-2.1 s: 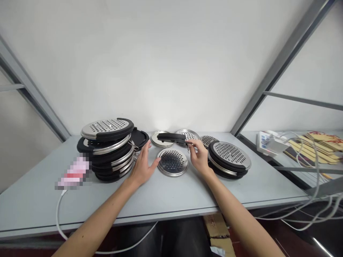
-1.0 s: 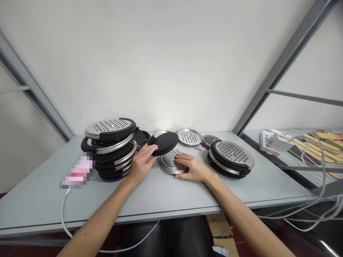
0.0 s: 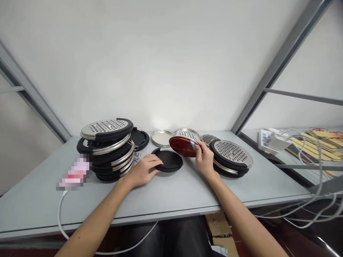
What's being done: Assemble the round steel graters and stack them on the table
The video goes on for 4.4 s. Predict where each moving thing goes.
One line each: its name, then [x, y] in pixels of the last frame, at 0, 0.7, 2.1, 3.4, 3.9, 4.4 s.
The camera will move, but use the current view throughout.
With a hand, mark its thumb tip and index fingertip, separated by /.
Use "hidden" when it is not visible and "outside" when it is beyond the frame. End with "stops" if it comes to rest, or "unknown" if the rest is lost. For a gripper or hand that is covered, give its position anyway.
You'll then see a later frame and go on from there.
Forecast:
black plastic grater holder: [167, 160] [164, 163] [163, 165] [165, 165] stops
perforated steel grater with red underside: [183, 146] [177, 157] [176, 159] [167, 161] stops
left hand: [158, 169]/[165, 165] [161, 177]/[164, 154] [163, 180]/[165, 159] [162, 178]/[160, 149] [164, 178]/[152, 145] [165, 175]/[154, 143]
right hand: [197, 146]/[193, 142] [180, 172]/[175, 167] [183, 159]/[184, 150] [173, 175]/[169, 147] [178, 173]/[175, 147] [176, 168]/[175, 144]

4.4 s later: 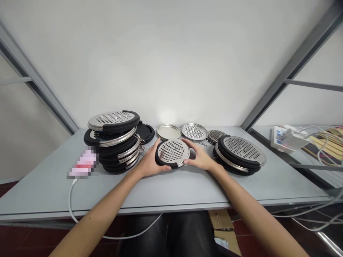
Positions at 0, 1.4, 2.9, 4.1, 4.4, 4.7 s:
left hand: [170, 169]/[160, 137] [168, 171]/[164, 143] [168, 163]/[165, 147] [169, 173]/[165, 148] [169, 168]/[165, 147] [170, 167]/[165, 146]
right hand: [183, 163]/[182, 139] [182, 168]/[179, 142] [184, 160]/[180, 146] stops

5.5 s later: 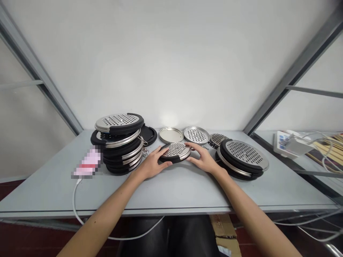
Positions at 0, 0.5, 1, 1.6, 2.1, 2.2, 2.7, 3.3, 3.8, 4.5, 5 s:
black plastic grater holder: [174, 155] [175, 154] [175, 153] [176, 150] [177, 150] [177, 151] [177, 143] [174, 150] [213, 140] [247, 146] [253, 148]
perforated steel grater with red underside: [176, 151] [178, 149] [179, 147] [181, 145] [180, 145] [180, 147] [181, 134] [175, 153] [209, 143] [242, 148] [249, 150]
left hand: [171, 163]/[168, 147] [171, 162]/[170, 149] [170, 160]/[171, 150] [168, 158]/[170, 151] [167, 156]/[168, 150] [166, 156]/[168, 150] [166, 151]/[165, 145] [164, 156]/[165, 145] [165, 156]/[167, 153] [166, 157]/[168, 156] [167, 160]/[170, 159]
right hand: [186, 159]/[185, 144] [188, 155]/[186, 143] [190, 151]/[186, 141] [193, 145]/[189, 141] [195, 147]/[190, 140] [195, 150]/[190, 141] [186, 161]/[182, 146] [191, 154]/[187, 147] [229, 154]/[228, 144] [261, 162]/[256, 154] [261, 166]/[261, 158]

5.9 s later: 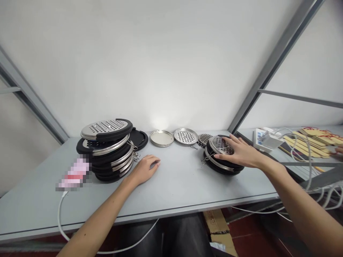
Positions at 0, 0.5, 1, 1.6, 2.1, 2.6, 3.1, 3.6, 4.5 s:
plain round steel tray: [161, 138] [161, 138] [161, 138] [161, 138] [161, 138] [161, 139] [165, 138] [166, 152] [165, 161]
left hand: [159, 164]/[162, 162] [159, 163]/[162, 161] [159, 163]/[162, 162] [158, 164]/[162, 163] [158, 164]/[162, 163] [159, 164]/[162, 163] [156, 158]/[159, 155] [156, 158]/[158, 150] [162, 173]/[159, 171]
right hand: [215, 154]/[223, 138] [218, 152]/[225, 137] [216, 151]/[224, 136] [193, 147]/[191, 136] [170, 150]/[165, 141] [167, 146]/[164, 147] [179, 142]/[176, 140] [180, 156]/[176, 153] [173, 165]/[172, 165]

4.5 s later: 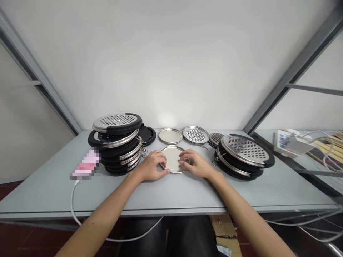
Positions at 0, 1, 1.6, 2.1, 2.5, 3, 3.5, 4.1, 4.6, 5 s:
left hand: [169, 170]/[166, 168] [164, 165]/[168, 156] [166, 164]/[167, 157] [165, 164]/[167, 159] [165, 164]/[167, 158] [165, 164]/[167, 158] [165, 164]/[166, 164] stops
right hand: [181, 163]/[180, 163] [187, 146]/[188, 144] [191, 142]/[188, 140] [192, 142]/[190, 139] [194, 141]/[197, 135] [199, 140]/[204, 134] [200, 141]/[205, 136] [197, 141]/[208, 141] [197, 141]/[211, 140] [197, 140]/[208, 140]

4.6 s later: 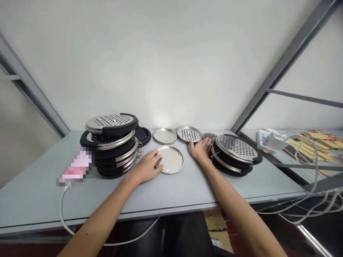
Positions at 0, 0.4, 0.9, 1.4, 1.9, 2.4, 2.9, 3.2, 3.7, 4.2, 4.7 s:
dark metal mesh disc: [210, 137] [210, 137] [210, 137] [210, 137] [210, 137] [211, 136] [210, 137] [210, 137] [210, 137] [208, 135] [197, 134]
right hand: [191, 140]/[205, 139] [192, 140]/[202, 139] [193, 138]/[204, 139] [192, 138]/[206, 139] [202, 136]/[207, 131] [202, 139]/[206, 133] [202, 141]/[204, 135] [202, 141]/[203, 137] [201, 141]/[202, 137] [203, 137]/[204, 132] [195, 133]/[196, 130]

